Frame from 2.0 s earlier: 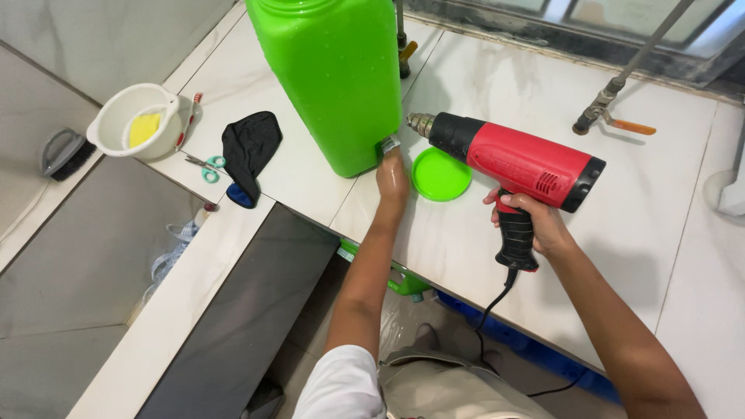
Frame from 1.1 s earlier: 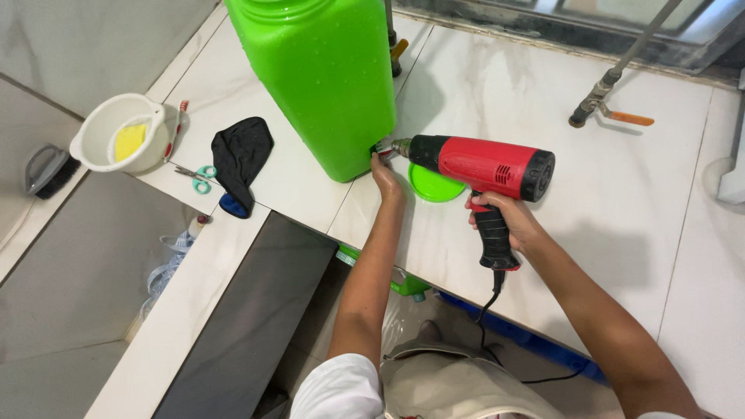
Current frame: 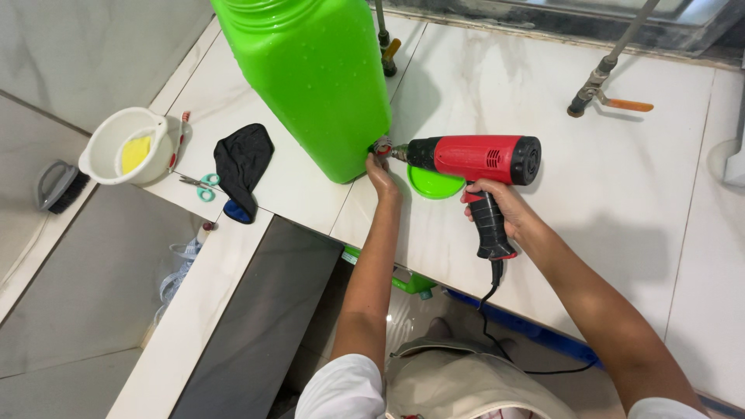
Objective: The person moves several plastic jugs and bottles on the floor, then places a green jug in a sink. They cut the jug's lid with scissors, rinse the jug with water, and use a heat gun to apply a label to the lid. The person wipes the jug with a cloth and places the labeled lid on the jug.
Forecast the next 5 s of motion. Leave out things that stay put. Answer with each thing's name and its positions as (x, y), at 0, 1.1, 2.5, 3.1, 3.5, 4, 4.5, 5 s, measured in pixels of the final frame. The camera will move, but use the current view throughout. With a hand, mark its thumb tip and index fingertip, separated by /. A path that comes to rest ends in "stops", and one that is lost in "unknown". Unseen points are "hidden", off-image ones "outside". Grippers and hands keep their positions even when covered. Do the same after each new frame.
red and black heat gun: (475, 158) outside outside outside outside outside outside outside
small printed cap seal: hidden hidden (650, 90) (163, 2) outside outside outside outside
left hand: (365, 150)/(373, 139) (732, 205)/(740, 198) (598, 87)/(589, 91) (162, 5)/(166, 1) outside outside outside outside
right hand: (470, 187)/(467, 186) outside outside (558, 9)/outside outside outside outside outside

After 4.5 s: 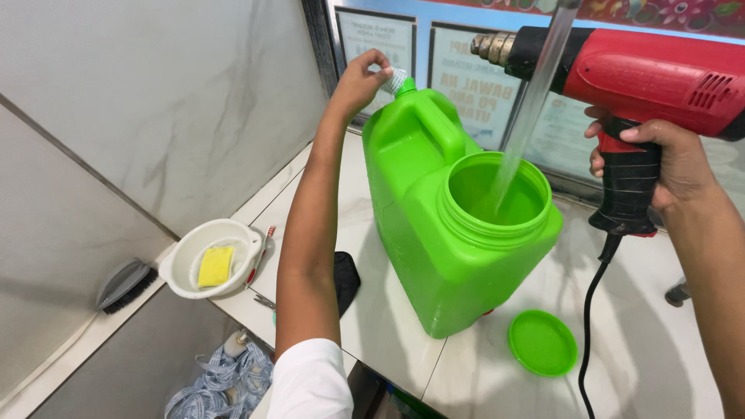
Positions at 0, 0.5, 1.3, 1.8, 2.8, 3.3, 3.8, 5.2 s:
red and black heat gun: (634, 79) (618, 66) (564, 52) (558, 50) outside hidden hidden hidden
round green lid: (542, 343) (542, 343) (542, 343) (542, 343) (542, 343) (542, 343) (529, 334) outside
small printed cap seal: (395, 80) (409, 85) (410, 86) (404, 88) (404, 88) hidden hidden hidden
left hand: (399, 64)/(394, 65) (415, 77)/(404, 68) (409, 77)/(385, 66) (368, 50)/(372, 65) (568, 275)/(581, 254) outside (540, 366)/(534, 353) outside
right hand: (634, 136)/(598, 118) (602, 115)/(573, 121) (561, 99)/(552, 99) (560, 99)/(553, 101) outside outside outside outside

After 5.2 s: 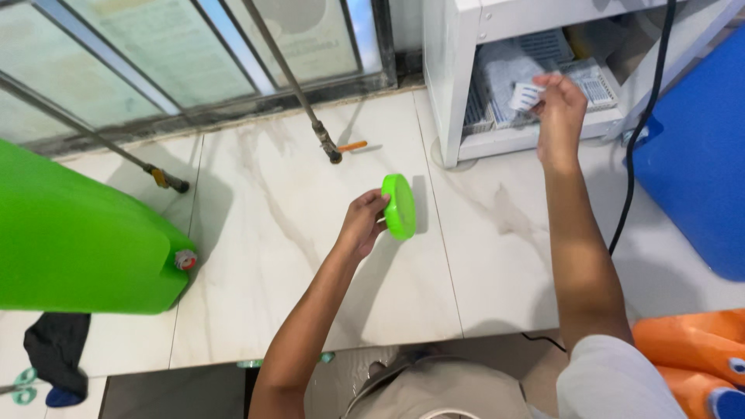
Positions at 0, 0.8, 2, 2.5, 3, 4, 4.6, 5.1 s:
red and black heat gun: hidden hidden hidden hidden hidden hidden (541, 31) (433, 207)
round green lid: (399, 206) (388, 206) (384, 199) (391, 201) (396, 193) (341, 156) (299, 155) (276, 155)
large green-printed shrink label band: (526, 97) (395, 183) (386, 198) (380, 194) (387, 188) (354, 149) (309, 148) (280, 149)
left hand: (387, 196)/(395, 196) (351, 188)/(388, 186) (365, 191)/(373, 191) (360, 195)/(373, 191) (375, 189)/(385, 181) (343, 140)/(352, 138) (293, 140)/(297, 135) (259, 144)/(261, 144)
right hand: (550, 78)/(537, 81) (412, 204)/(405, 190) (408, 199)/(401, 184) (424, 182)/(416, 162) (416, 179)/(412, 158) unknown

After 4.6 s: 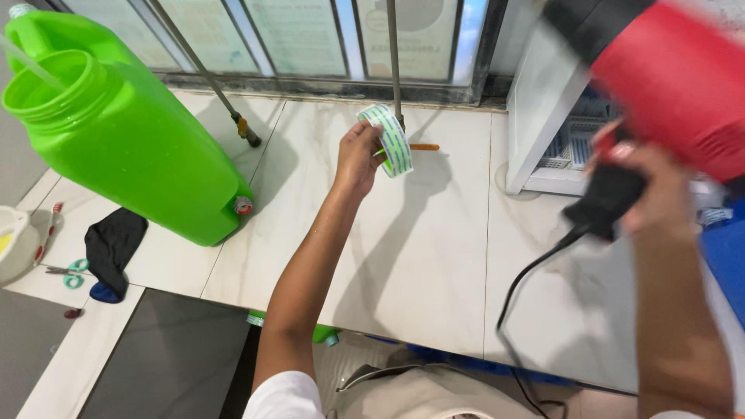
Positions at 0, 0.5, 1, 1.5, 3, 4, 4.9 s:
red and black heat gun: (663, 87) (496, 227) (490, 235) (510, 229) (474, 228) (545, 214) hidden
round green lid: (382, 143) (361, 138) (353, 139) (354, 140) (328, 144) (381, 127) (368, 193)
large green-printed shrink label band: (390, 140) (365, 134) (356, 135) (349, 161) (328, 131) (378, 117) (376, 205)
left hand: (378, 129)/(384, 125) (348, 123)/(349, 124) (333, 126)/(337, 125) (315, 134)/(328, 131) (303, 142)/(319, 133) (392, 169)/(408, 152) (305, 235)/(308, 219)
right hand: (620, 156)/(617, 136) (474, 261)/(474, 249) (469, 271)/(468, 259) (490, 265)/(482, 258) (454, 264)/(457, 247) (513, 250)/(511, 235) unknown

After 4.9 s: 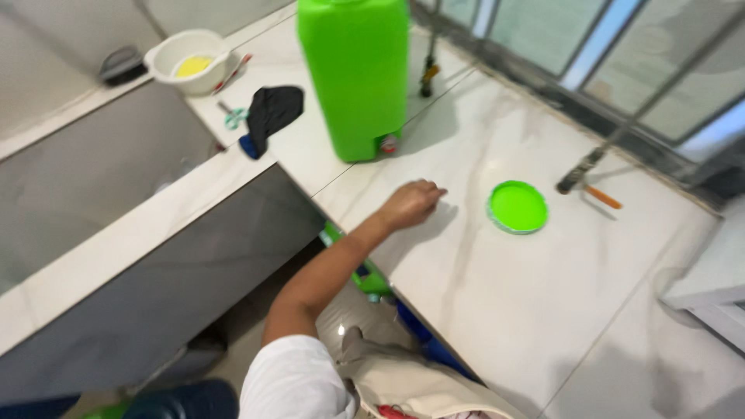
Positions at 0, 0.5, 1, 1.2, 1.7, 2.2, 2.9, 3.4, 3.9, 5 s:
black cloth: (272, 114) (274, 110) (242, 49) (200, 83) (134, 127) (159, 141) (180, 110) (257, 108) (288, 137) (385, 69)
left hand: (430, 205)/(443, 193) (268, 134)/(264, 132) (220, 25)/(223, 21) (171, 64)/(179, 53) (135, 116)/(155, 118) (171, 146)/(190, 151) (132, 106)/(149, 111) (232, 127)/(236, 135) (258, 109)/(262, 92) (300, 102)/(316, 82)

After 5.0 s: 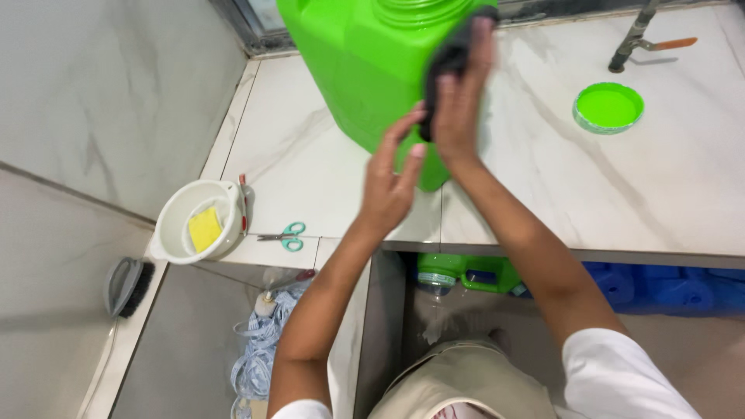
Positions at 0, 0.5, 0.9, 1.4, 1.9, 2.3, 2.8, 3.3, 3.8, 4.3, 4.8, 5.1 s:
black cloth: (452, 68) (460, 67) (462, 120) outside (416, 79) (458, 142) (417, 92) (350, 72) (337, 22) (403, 162) (322, 100) (346, 105)
left hand: (420, 151)/(419, 120) (397, 150)/(357, 120) (418, 143)/(358, 119) (399, 176)/(342, 163) (399, 178)/(344, 165) (414, 141)/(355, 117) (408, 161)/(386, 128) (351, 60)/(334, 41) outside (396, 158)/(378, 140) (299, 79)/(309, 67) (320, 80)/(305, 74)
right hand: (447, 92)/(475, 58) (448, 93)/(477, 49) (463, 96)/(442, 98) outside (393, 81)/(377, 99) (455, 124)/(442, 128) (379, 130)/(428, 88) (487, 57)/(498, 24) (487, 56)/(501, 19) (490, 57)/(504, 21) (494, 59)/(509, 19) (495, 61)/(510, 22)

